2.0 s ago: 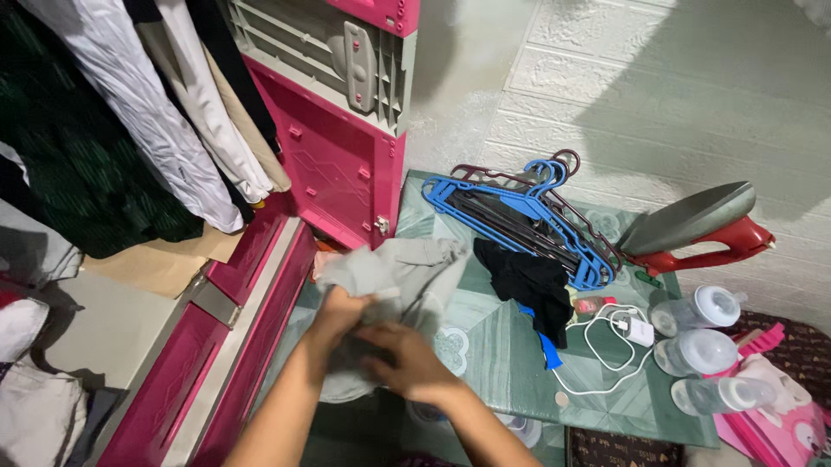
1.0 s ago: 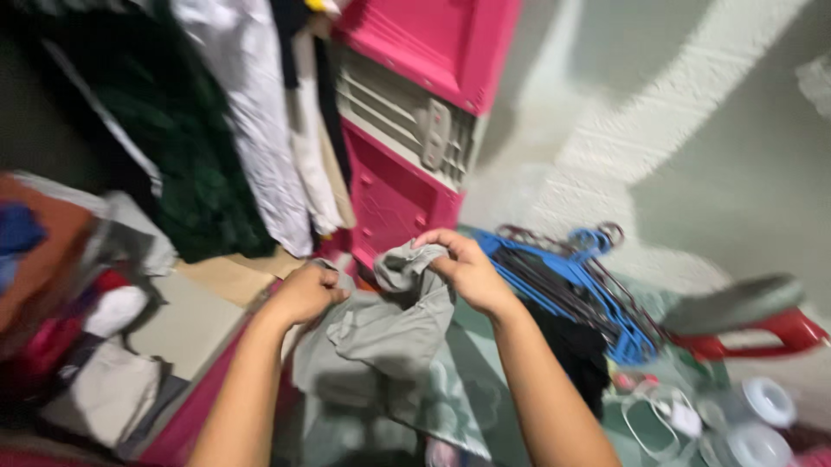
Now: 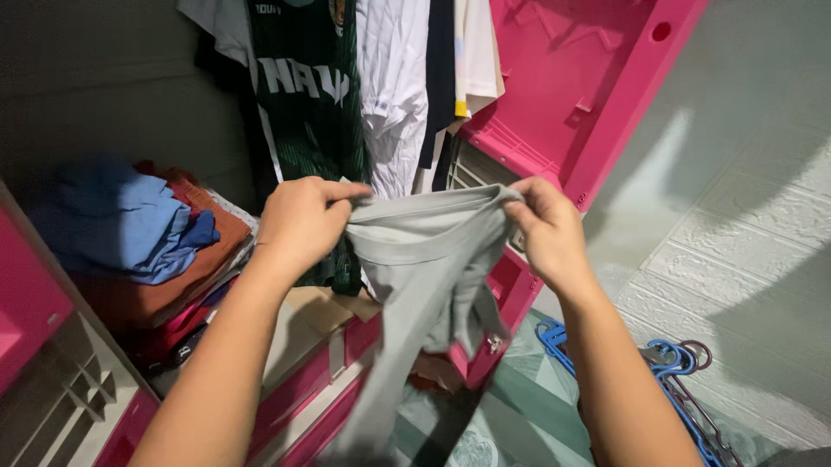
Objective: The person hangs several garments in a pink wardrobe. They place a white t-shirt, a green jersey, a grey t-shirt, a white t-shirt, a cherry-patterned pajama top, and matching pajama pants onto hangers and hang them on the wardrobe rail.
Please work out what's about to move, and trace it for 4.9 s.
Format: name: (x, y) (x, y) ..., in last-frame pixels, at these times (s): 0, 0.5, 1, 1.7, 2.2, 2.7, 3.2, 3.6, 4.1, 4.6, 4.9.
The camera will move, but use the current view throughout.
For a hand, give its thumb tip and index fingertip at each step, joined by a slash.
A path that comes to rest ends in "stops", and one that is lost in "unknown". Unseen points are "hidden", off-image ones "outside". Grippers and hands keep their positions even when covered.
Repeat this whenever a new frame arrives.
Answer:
grey t-shirt: (428, 279) (425, 312) (461, 320) (407, 348) (421, 310) (424, 311) (430, 341) (422, 324) (384, 317) (376, 312) (374, 310)
blue plastic hanger: (656, 376) (656, 376) (656, 376) (656, 376) (656, 376) (656, 376) (656, 376) (656, 376) (649, 371) (725, 317) (641, 350)
left hand: (341, 205)/(363, 196) (327, 184)/(334, 211) (411, 264)/(416, 238) (334, 239)/(371, 215) (337, 193)/(330, 173) (348, 230)/(360, 203) (385, 227)/(393, 221) (406, 210)/(416, 206) (386, 204)/(389, 192) (358, 216)/(382, 190) (360, 213)/(387, 191)
right hand: (509, 203)/(504, 198) (522, 184)/(514, 184) (510, 198)/(501, 196) (512, 252)/(534, 252) (530, 254)/(525, 225) (524, 311)/(525, 236) (549, 306)/(541, 295) (646, 343)/(648, 341) (654, 393)/(660, 395) (763, 415)/(773, 394) (680, 446)/(686, 415)

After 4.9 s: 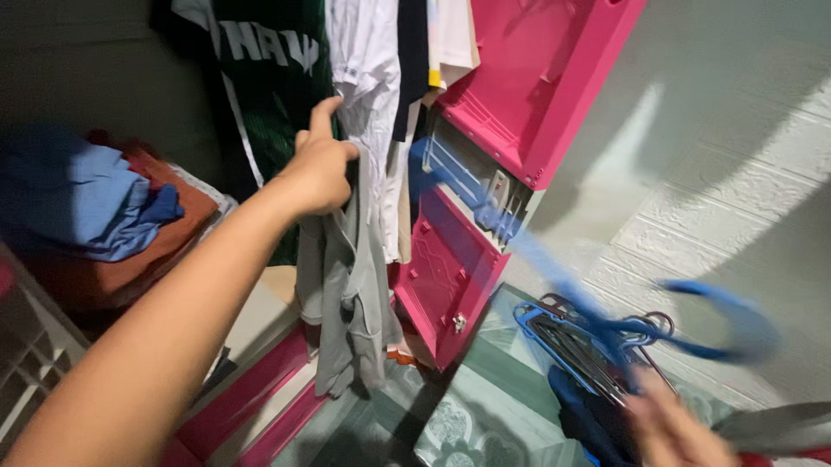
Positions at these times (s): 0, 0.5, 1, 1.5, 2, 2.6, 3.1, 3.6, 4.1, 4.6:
grey t-shirt: (348, 285) (364, 318) (401, 214) (371, 291) (347, 346) (347, 313) (324, 250) (323, 127) (278, 63) (267, 17)
blue plastic hanger: (584, 305) (433, 277) (462, 172) (338, 179) (362, 201) (314, 130) (238, 11) outside outside outside
left hand: (332, 189)/(359, 166) (407, 229)/(422, 231) (398, 326)/(408, 310) (442, 361)/(429, 349) (282, 175)/(292, 172) (235, 142)/(244, 124) (200, 56)/(210, 55) outside outside outside
right hand: (636, 404)/(643, 376) (471, 334)/(466, 311) (509, 236)/(493, 210) (398, 239)/(392, 230) (451, 218)/(446, 212) (460, 158)/(466, 144) (486, 121)/(498, 70) outside outside outside

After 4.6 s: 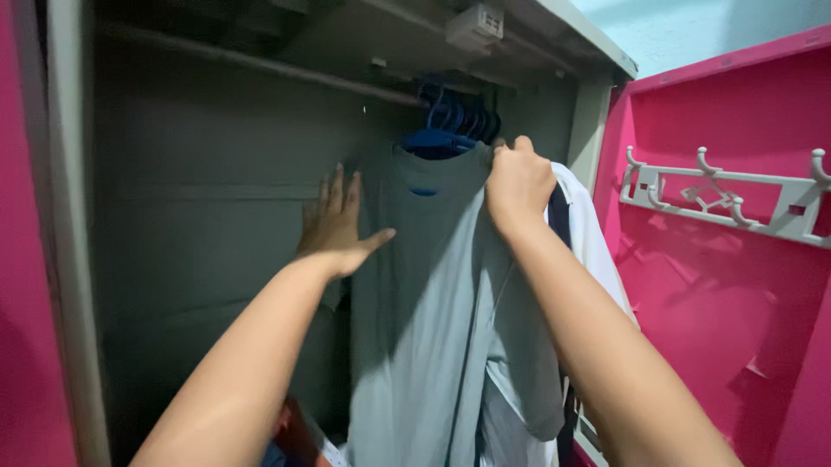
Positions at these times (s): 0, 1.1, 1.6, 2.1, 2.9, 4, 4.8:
grey t-shirt: (435, 305) (417, 321) (466, 312) (463, 317) (477, 326) (458, 361) (458, 361)
blue plastic hanger: (435, 140) (442, 217) (442, 217) (442, 217) hidden hidden hidden
stack of folded clothes: (299, 441) (299, 441) (299, 441) (299, 441) (299, 441) outside (264, 457)
left hand: (393, 235)/(353, 171) (373, 266)/(347, 210) (369, 273)/(346, 220) (370, 274)/(347, 226) (368, 276)/(345, 238) outside/(265, 441) outside/(199, 431)
right hand: (503, 160)/(499, 156) (386, 445)/(368, 421) (437, 420)/(443, 417) outside/(400, 461) outside/(444, 441) outside outside

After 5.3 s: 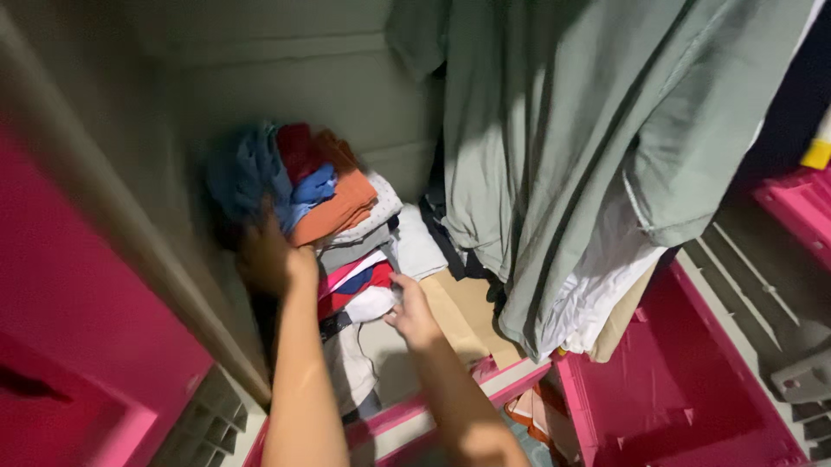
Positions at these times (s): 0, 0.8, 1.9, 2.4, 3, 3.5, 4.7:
white t-shirt: (415, 244) (415, 244) (415, 244) (415, 244) (429, 249) (460, 377) outside
stack of folded clothes: (322, 218) (321, 225) (313, 240) stops
left hand: (307, 241)/(263, 195) (309, 248)/(274, 199) (412, 297)/(410, 260) (428, 376)/(412, 332) (420, 366)/(396, 323) (454, 425)/(454, 381) (435, 446)/(417, 414)
right hand: (392, 274)/(385, 279) (400, 262)/(373, 266) (460, 461)/(461, 446) (429, 291)/(429, 286) (434, 250)/(428, 244) (493, 387)/(481, 377) outside

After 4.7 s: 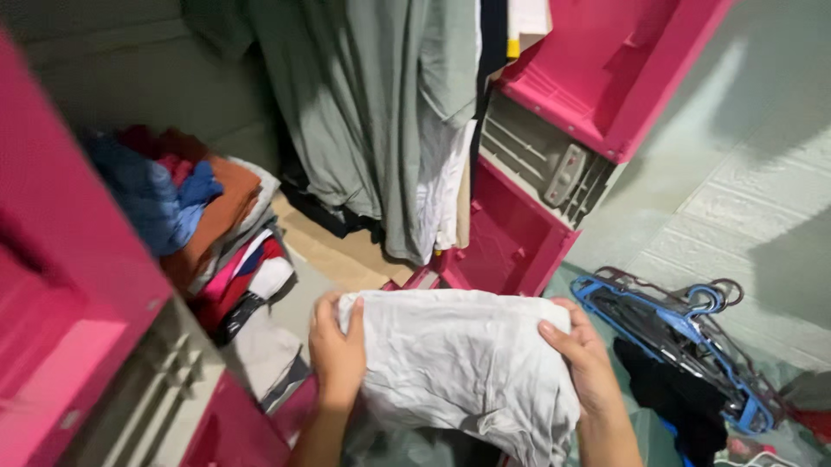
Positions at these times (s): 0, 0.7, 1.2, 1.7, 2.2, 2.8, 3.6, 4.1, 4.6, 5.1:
blue plastic hanger: (675, 331) (675, 331) (675, 331) (675, 331) (675, 331) (675, 331) (695, 330) (540, 352) (495, 355) (542, 301)
white t-shirt: (461, 363) (518, 333) (517, 340) (510, 343) (541, 356) (518, 345) (456, 356) (433, 363) (448, 313) (486, 281)
left hand: (360, 300)/(340, 291) (412, 291)/(398, 261) (466, 287)/(467, 275) (429, 290)/(448, 270) (413, 283)/(418, 267) (437, 266)/(450, 257) (408, 287)/(420, 274) (402, 283)/(411, 277) (490, 317)/(501, 293) (464, 369)/(483, 352)
right hand: (544, 326)/(546, 298) (579, 255)/(559, 244) (494, 285)/(488, 237) (527, 291)/(517, 274) (575, 329)/(575, 318) (720, 367)/(734, 355) (691, 368)/(696, 355) (586, 381)/(584, 373) (516, 387)/(509, 371) (561, 332)/(538, 320)

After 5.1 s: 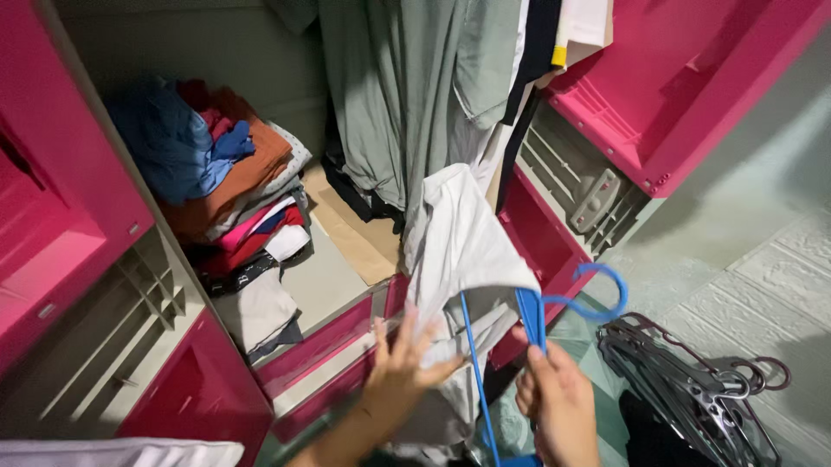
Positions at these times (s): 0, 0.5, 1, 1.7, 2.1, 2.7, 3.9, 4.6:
blue plastic hanger: (526, 318) (512, 243) (466, 293) (460, 295) (465, 273) (375, 140) outside hidden
white t-shirt: (454, 279) (464, 261) (443, 361) (427, 365) (435, 362) (371, 293) (413, 10) (389, 72)
left hand: (431, 368)/(454, 355) (478, 456)/(471, 442) (411, 309)/(419, 272) (356, 217)/(354, 216) (377, 231)/(379, 227) (306, 123)/(294, 114) outside (397, 29)/(390, 7)
right hand: (535, 353)/(516, 336) (519, 267)/(502, 250) (489, 331)/(466, 309) (520, 359)/(512, 331) (541, 332)/(536, 305) (555, 274)/(560, 233) outside outside

